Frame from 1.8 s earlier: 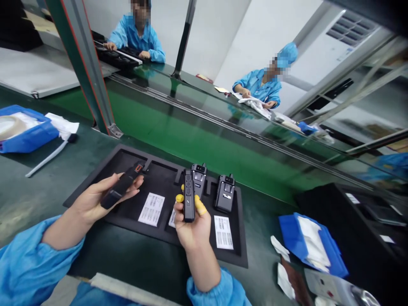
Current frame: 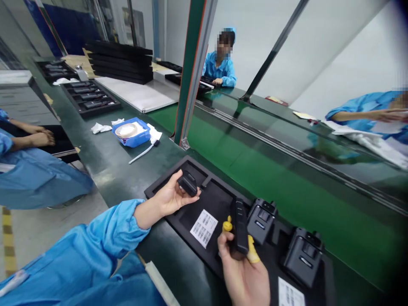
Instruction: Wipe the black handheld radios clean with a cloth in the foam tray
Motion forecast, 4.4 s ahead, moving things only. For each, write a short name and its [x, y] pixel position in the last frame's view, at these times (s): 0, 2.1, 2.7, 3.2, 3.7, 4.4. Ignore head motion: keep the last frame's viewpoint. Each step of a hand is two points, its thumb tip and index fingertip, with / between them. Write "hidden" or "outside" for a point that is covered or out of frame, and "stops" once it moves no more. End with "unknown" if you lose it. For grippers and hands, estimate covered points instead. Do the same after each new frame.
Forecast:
black handheld radio: [187, 184] [210, 171] stops
black handheld radio: [240, 228] [243, 199] stops
small white wiping cloth: outside outside outside outside [285, 286] [274, 281]
black foam tray: [235, 240] [262, 236] [252, 243] stops
right hand: [243, 237]/[235, 228] outside outside outside [323, 295]/[296, 273] [294, 288]/[293, 282]

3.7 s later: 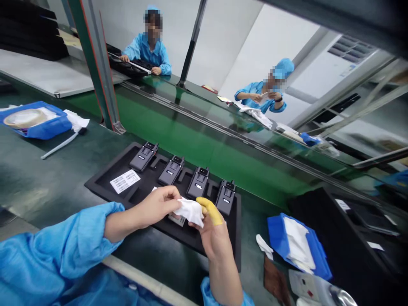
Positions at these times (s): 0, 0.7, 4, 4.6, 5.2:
black handheld radio: [143, 157] [143, 157] [160, 197] stops
small white wiping cloth: [190, 212] [188, 212] hidden [168, 191] [166, 184]
left hand: [183, 206]/[177, 204] [187, 211]/[180, 213] [157, 204]/[167, 183] [158, 207]/[167, 189] [158, 206]/[167, 187]
right hand: [205, 205]/[199, 202] [197, 211]/[198, 208] unknown

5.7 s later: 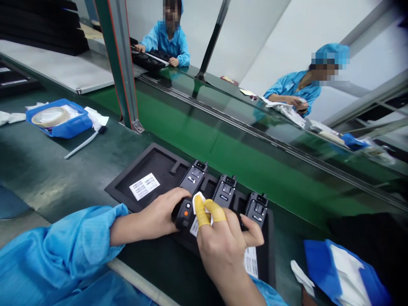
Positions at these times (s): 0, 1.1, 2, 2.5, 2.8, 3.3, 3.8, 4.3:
black handheld radio: [184, 213] [169, 156] [162, 161] stops
black handheld radio: [193, 178] [193, 178] [195, 176] [195, 220] [194, 226] stops
small white wiping cloth: [198, 201] [228, 228] [233, 232] [228, 228] [202, 219] [216, 223] [202, 224] [200, 213]
left hand: [183, 221]/[193, 202] [177, 170]/[167, 155] [197, 186]/[193, 153] [190, 233]/[208, 210] [188, 237]/[207, 216] [187, 236]/[208, 214] [189, 238]/[208, 215] [191, 236]/[206, 215]
right hand: [212, 219]/[198, 212] [243, 246]/[235, 247] [245, 247]/[234, 235] [241, 242]/[228, 228] [220, 235]/[204, 225] [232, 239]/[214, 228] [222, 242]/[206, 240] [220, 238]/[202, 229]

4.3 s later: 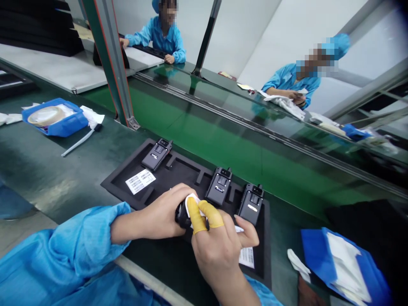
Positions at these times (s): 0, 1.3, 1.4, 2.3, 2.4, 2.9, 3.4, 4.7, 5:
black handheld radio: [185, 212] [187, 217] [187, 217] [188, 213] [186, 215] [187, 213] [188, 195] [186, 167] [186, 167]
black handheld radio: [219, 187] [219, 187] [219, 187] [219, 187] [219, 187] [219, 187] [219, 187] [209, 205] [207, 225]
small white wiping cloth: [191, 202] [192, 218] [194, 220] [207, 209] [194, 209] [204, 217] [262, 226] [257, 228] [222, 220]
left hand: [184, 225]/[198, 204] [182, 227]/[200, 206] [182, 226]/[200, 206] [181, 225]/[200, 205] [182, 225]/[200, 204] [182, 224]/[200, 204] [192, 209]/[198, 175] [203, 222]/[218, 194] [198, 236]/[221, 217]
right hand: [209, 224]/[193, 217] [214, 227]/[191, 217] [217, 228]/[194, 219] [224, 229]/[205, 216] [218, 228]/[199, 218] [222, 234]/[205, 225] [271, 241]/[262, 236] [263, 245]/[255, 233] [240, 237]/[223, 223]

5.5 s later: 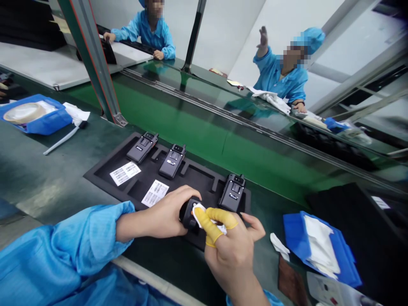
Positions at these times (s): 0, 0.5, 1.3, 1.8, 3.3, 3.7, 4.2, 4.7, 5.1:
black handheld radio: [189, 213] [190, 211] [190, 215] [191, 213] [203, 170] stops
black handheld radio: [232, 193] [232, 193] [232, 193] [232, 193] [247, 191] [211, 215] [206, 226] stops
small white wiping cloth: [198, 212] [202, 202] [196, 210] [208, 218] [263, 218] [261, 221] [217, 220] [227, 220] [224, 217]
left hand: [182, 225]/[201, 203] [186, 223]/[201, 202] [183, 224]/[202, 204] [184, 224]/[203, 205] [249, 209]/[247, 169] [204, 232]/[225, 209] [197, 236]/[220, 218] [197, 235]/[220, 216] [199, 234]/[220, 214]
right hand: [218, 226]/[201, 217] [212, 222]/[199, 219] [218, 218]/[193, 211] [229, 222]/[207, 217] [269, 229]/[263, 222] [265, 233]/[261, 222] [235, 237]/[216, 224] [246, 239]/[227, 225] [236, 241]/[221, 235]

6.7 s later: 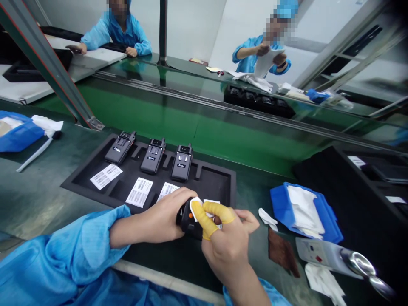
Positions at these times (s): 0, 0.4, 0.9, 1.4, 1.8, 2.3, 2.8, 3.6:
black handheld radio: [188, 218] [192, 219] [219, 173] [222, 169] [218, 170] [213, 171] stops
small white wiping cloth: [196, 207] [206, 216] [250, 206] [251, 204] [384, 258] [297, 195] [214, 160] [215, 158]
left hand: [181, 225]/[199, 206] [184, 225]/[203, 208] [222, 191]/[219, 152] [227, 183]/[228, 164] [205, 220]/[215, 199] [209, 236]/[219, 203] [210, 231]/[216, 199] [209, 225]/[215, 199]
right hand: [217, 222]/[199, 216] [227, 239]/[209, 235] [257, 219]/[248, 212] [262, 221]/[250, 206] outside/[387, 280] [317, 214]/[306, 219] [224, 165]/[218, 166] [228, 166]/[221, 170]

